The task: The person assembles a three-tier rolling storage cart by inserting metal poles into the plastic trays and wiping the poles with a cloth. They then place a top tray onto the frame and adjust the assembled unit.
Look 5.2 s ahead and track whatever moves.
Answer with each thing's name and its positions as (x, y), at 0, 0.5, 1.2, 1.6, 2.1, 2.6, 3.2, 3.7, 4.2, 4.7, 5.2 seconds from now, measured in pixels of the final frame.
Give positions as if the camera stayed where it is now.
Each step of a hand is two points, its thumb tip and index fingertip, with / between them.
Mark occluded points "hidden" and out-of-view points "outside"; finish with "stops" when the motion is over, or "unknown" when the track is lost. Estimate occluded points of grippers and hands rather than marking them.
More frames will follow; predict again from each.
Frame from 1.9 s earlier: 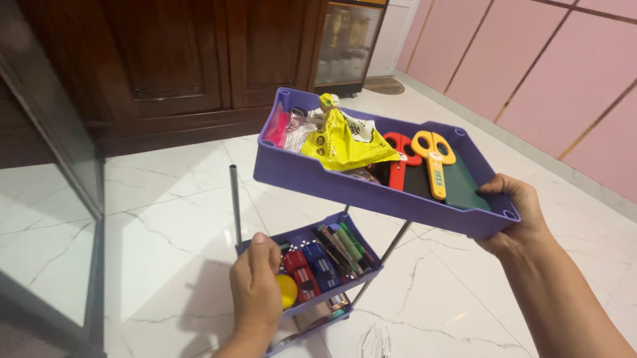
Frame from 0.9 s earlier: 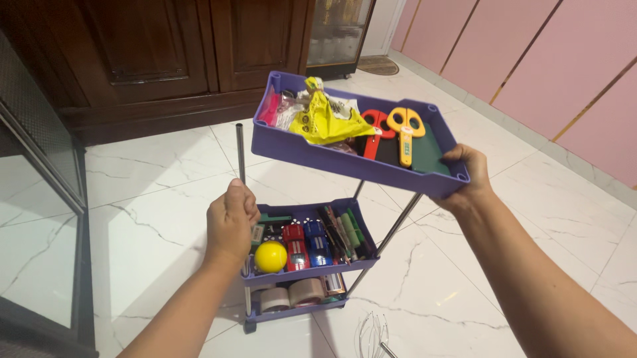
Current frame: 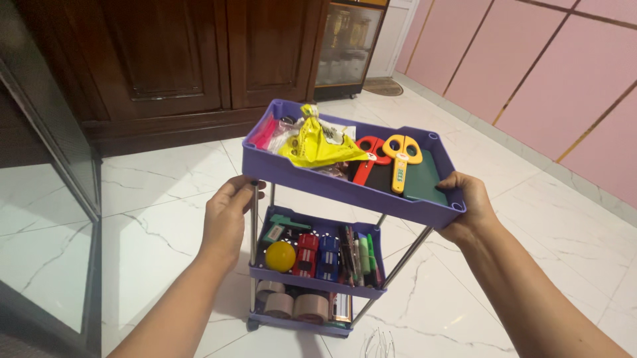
left hand: (251, 187)/(262, 179) (255, 189)/(261, 181) (257, 189)/(263, 184) (255, 190)/(260, 183) (256, 149)/(269, 168) (253, 152)/(270, 164) (246, 192)/(258, 188) stops

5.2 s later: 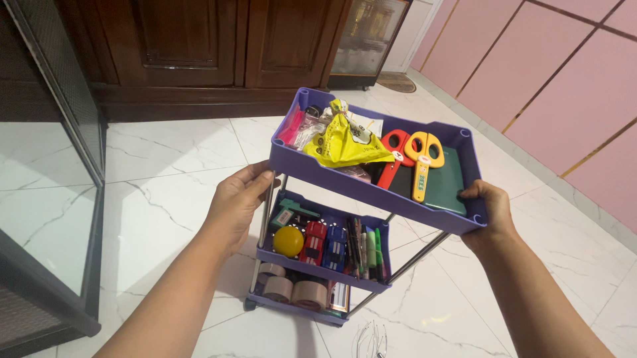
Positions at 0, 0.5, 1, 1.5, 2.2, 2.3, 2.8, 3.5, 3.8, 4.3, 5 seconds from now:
left hand: (272, 174)/(281, 167) (276, 176)/(282, 170) (274, 175)/(280, 170) (278, 173)/(283, 173) (276, 176)/(282, 171) (276, 176)/(283, 169) (278, 174)/(285, 168) (275, 161)/(281, 160) (274, 138)/(290, 158) (264, 172)/(242, 187) (433, 200)/(429, 206)
right hand: (466, 192)/(454, 186) (469, 192)/(456, 184) (469, 191)/(456, 185) (471, 193)/(454, 183) (474, 192)/(455, 177) (475, 193)/(455, 176) (477, 194)/(458, 177) (471, 195)/(454, 185) (467, 192)/(454, 187) (470, 194)/(454, 185) (482, 219)/(455, 210)

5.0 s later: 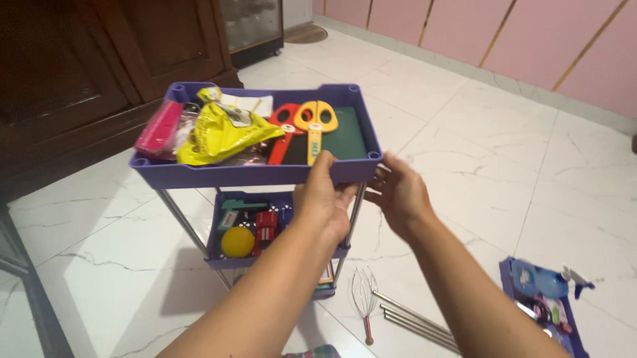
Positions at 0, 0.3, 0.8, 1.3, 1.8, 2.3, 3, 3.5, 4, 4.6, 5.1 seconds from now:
purple tray with scissors and yellow bag: (261, 137) (260, 134) (259, 139) (260, 137) (257, 137) (257, 135) (268, 131) (268, 134) (270, 134) (270, 141) (233, 142)
purple rolling cart with metal poles: (271, 234) (269, 236) (268, 234) (266, 232) (267, 231) (265, 230) (283, 233) (283, 236) (280, 238) (286, 247) (262, 246)
left hand: (332, 154)/(333, 161) (327, 150)/(330, 158) (326, 151)/(330, 162) (329, 150)/(331, 160) (323, 152)/(329, 160) (321, 157)/(324, 165) (295, 152)/(300, 167) (301, 159)/(304, 169) (298, 159)/(307, 169) (269, 163)/(299, 180) (191, 140)/(242, 170)
right hand: (383, 153)/(359, 154) (369, 190)/(360, 182) (364, 186)/(355, 175) (363, 183)/(358, 172) (361, 187)/(359, 175) (361, 190)/(353, 181) (342, 203)/(337, 192) (344, 203)/(338, 195) (354, 197)/(340, 198) (328, 217)/(319, 220) (280, 229)/(267, 189)

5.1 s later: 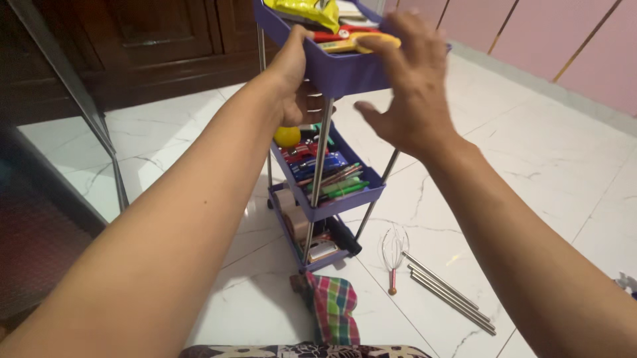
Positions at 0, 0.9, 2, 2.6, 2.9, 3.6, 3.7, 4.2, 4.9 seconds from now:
purple tray with scissors and yellow bag: (338, 42) (327, 36) (329, 37) (328, 38) (328, 39) (328, 36) (327, 36) stops
purple rolling cart with metal poles: (320, 174) (317, 185) stops
left hand: (311, 31)/(336, 72) (309, 96)/(316, 94) (308, 96)/(316, 92) (308, 97)/(315, 91) stops
right hand: (364, 107)/(374, 47) (336, 96)/(302, 42) (336, 97)/(302, 42) (336, 98)/(303, 44) (330, 97)/(298, 43) (323, 94)/(307, 40) (322, 94)/(306, 40) (318, 92)/(304, 45) (318, 91)/(301, 45)

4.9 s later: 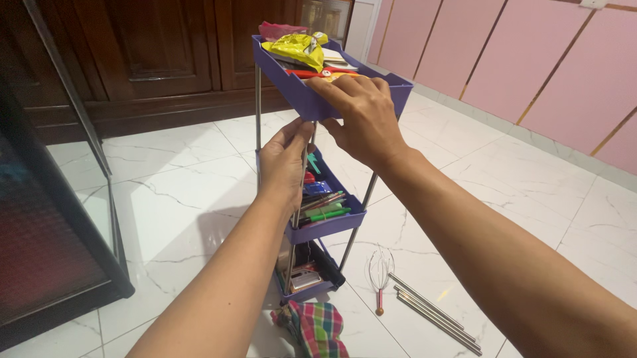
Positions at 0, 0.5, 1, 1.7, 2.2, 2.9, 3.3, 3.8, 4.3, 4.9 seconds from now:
purple tray with scissors and yellow bag: (325, 76) (328, 77) (328, 83) (328, 91) (323, 94) (307, 81) (276, 67) (274, 70) (278, 73) (280, 70)
purple rolling cart with metal poles: (317, 201) (319, 200) (316, 202) (310, 205) (318, 209) (301, 194) (281, 185) (296, 190) (297, 196) (302, 195)
left hand: (311, 124)/(312, 119) (308, 124)/(306, 117) (315, 134)/(292, 98) (274, 118)/(249, 96) (340, 146)/(343, 144) (264, 131)/(265, 126) (240, 126)/(195, 75) (361, 93)/(366, 76) (359, 97)/(358, 85) (363, 101)/(361, 88)
right hand: (320, 118)/(309, 80) (319, 122)/(306, 86) (390, 135)/(382, 120) (356, 153)/(350, 127) (365, 138)/(348, 101) (398, 137)/(410, 105) (355, 126)/(351, 116) (350, 130)/(337, 139) (353, 127)/(340, 122) (363, 131)/(376, 104)

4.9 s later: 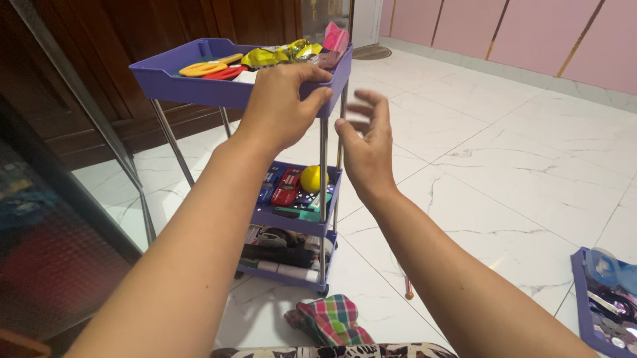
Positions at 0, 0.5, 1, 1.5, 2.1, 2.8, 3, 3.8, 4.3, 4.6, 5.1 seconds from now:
purple tray with scissors and yellow bag: (242, 74) (241, 76) (243, 76) (266, 80) (305, 71) (300, 75) (300, 75) hidden hidden hidden hidden
purple rolling cart with metal poles: (287, 197) (290, 200) (281, 195) (278, 193) (301, 191) (303, 184) (303, 184) (323, 174) (318, 180) stops
plaid cloth: (327, 319) (327, 319) (327, 319) (327, 319) (327, 319) (327, 319) (327, 319) (357, 313) (413, 285) (442, 302) (442, 314)
metal pole: (420, 317) (420, 317) (420, 317) (420, 317) (420, 317) (420, 317) (420, 317) (420, 317) (420, 317) (420, 317) (457, 307)
left hand: (329, 93)/(327, 78) (329, 105)/(324, 87) (290, 118)/(262, 71) (191, 121)/(136, 109) (230, 136)/(238, 135) (259, 192)/(223, 166) (295, 226)/(268, 200) (380, 217)/(377, 178) (369, 219)/(373, 184) stops
right hand: (338, 123)/(349, 92) (341, 127)/(329, 75) (317, 119)/(323, 69) (354, 112)/(357, 64) (390, 101)/(406, 52) (395, 189)/(401, 147) (391, 243)/(391, 213) (349, 322)/(361, 313) (444, 295)/(439, 302) (462, 302)/(472, 288) (459, 328)/(467, 324)

